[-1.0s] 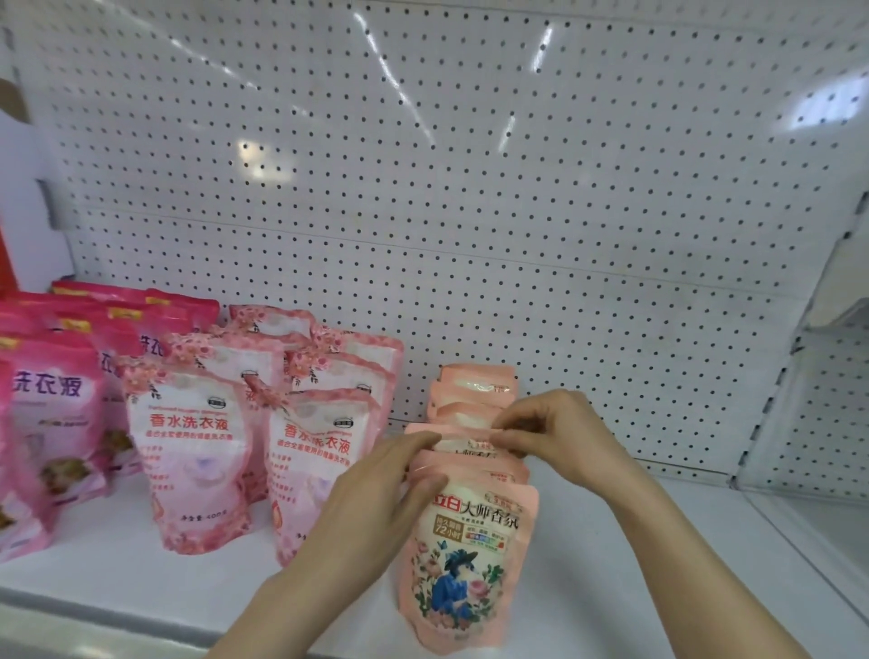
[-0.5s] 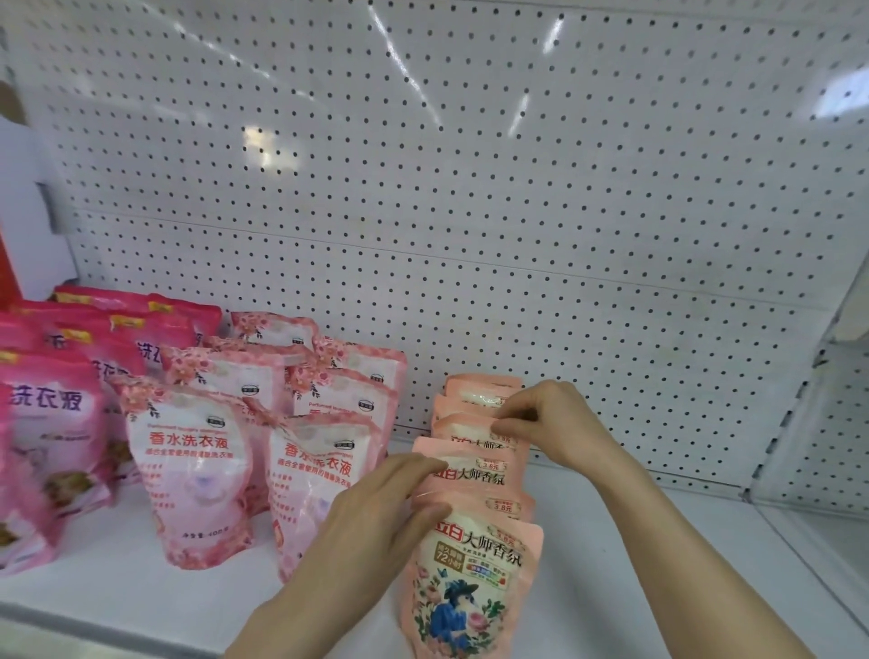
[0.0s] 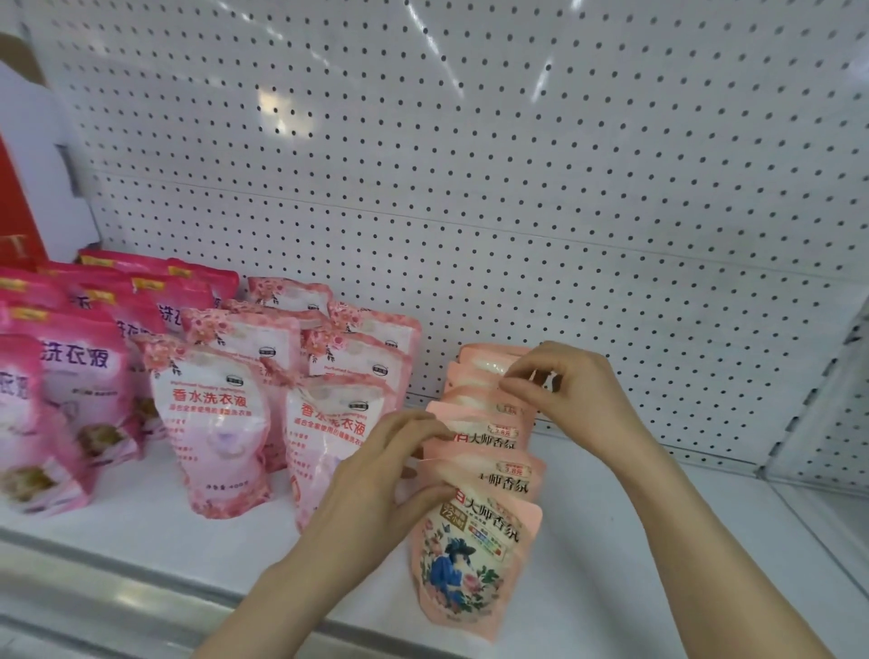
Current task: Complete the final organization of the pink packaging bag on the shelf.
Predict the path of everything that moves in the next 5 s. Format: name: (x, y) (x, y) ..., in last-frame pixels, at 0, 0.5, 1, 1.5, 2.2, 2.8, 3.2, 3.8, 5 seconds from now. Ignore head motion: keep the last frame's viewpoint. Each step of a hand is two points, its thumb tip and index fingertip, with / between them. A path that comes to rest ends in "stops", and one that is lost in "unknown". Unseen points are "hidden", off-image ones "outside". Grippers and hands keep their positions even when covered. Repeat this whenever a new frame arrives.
peach detergent pouch with a lady picture: (470, 554) (473, 540) (495, 541) stops
light pink floral detergent pouch: (215, 429) (215, 429) (215, 429) (213, 432) (212, 443) (242, 439) (242, 439) (242, 439) (219, 441)
light pink floral detergent pouch: (333, 448) (333, 448) (333, 448) (319, 456) (279, 464) (281, 429) (281, 429) (281, 429) (285, 465)
left hand: (459, 493)/(456, 438) (456, 502)/(448, 493) (313, 457)/(318, 424) (239, 348)/(216, 365) (235, 344)/(216, 359) (256, 337)/(216, 324) (271, 320)/(262, 319) (245, 298)/(268, 291) (221, 367)/(230, 365)
right hand: (502, 387)/(504, 388) (508, 436)/(511, 442) (477, 383)/(470, 383) (310, 367)/(328, 385) (285, 371)/(295, 392) (353, 351)/(349, 351) (363, 322)/(362, 322) (323, 289)/(330, 281) (264, 401)/(329, 413)

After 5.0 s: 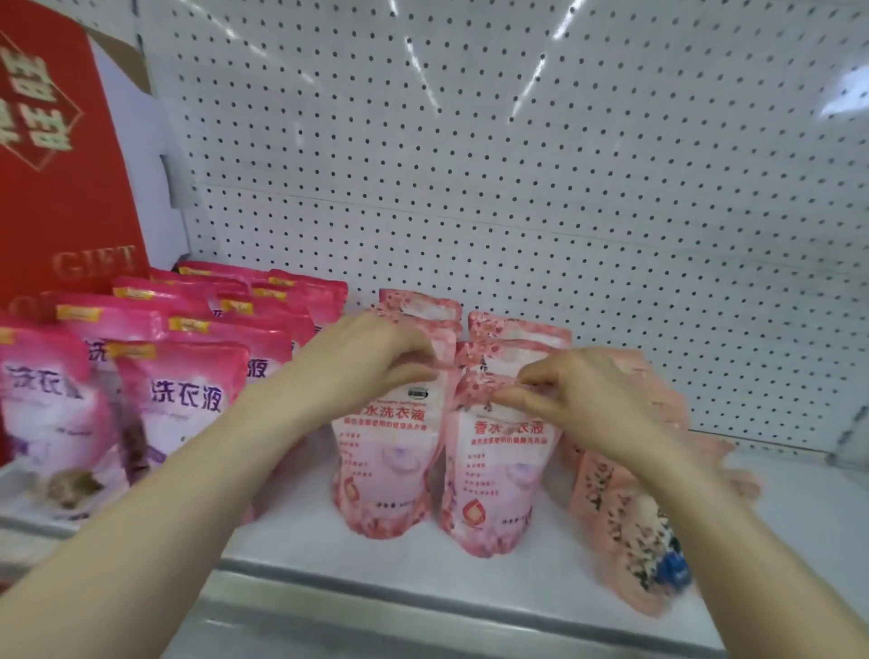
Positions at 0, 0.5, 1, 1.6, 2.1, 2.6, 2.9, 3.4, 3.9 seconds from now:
light pink floral detergent pouch: (498, 465) (518, 445) stops
hot pink detergent pouch: (57, 421) (57, 421) (57, 421) (85, 429) stops
hot pink detergent pouch: (187, 421) (187, 421) (187, 421) (224, 449) (239, 451) stops
left hand: (445, 370)/(432, 369) (407, 359)/(414, 328) (65, 387)/(99, 328) (90, 377)/(70, 350) (129, 308)/(153, 291) (151, 305)/(155, 300) (173, 300)/(196, 289) (164, 296)/(186, 289) (158, 264)/(161, 269)
right hand: (489, 401)/(537, 412) (484, 375)/(502, 357) (149, 349)/(185, 314) (177, 363)/(206, 368) (245, 334)/(248, 327) (221, 315)/(247, 312) (273, 314)/(273, 305) (286, 281)/(288, 268) (226, 261)/(246, 280)

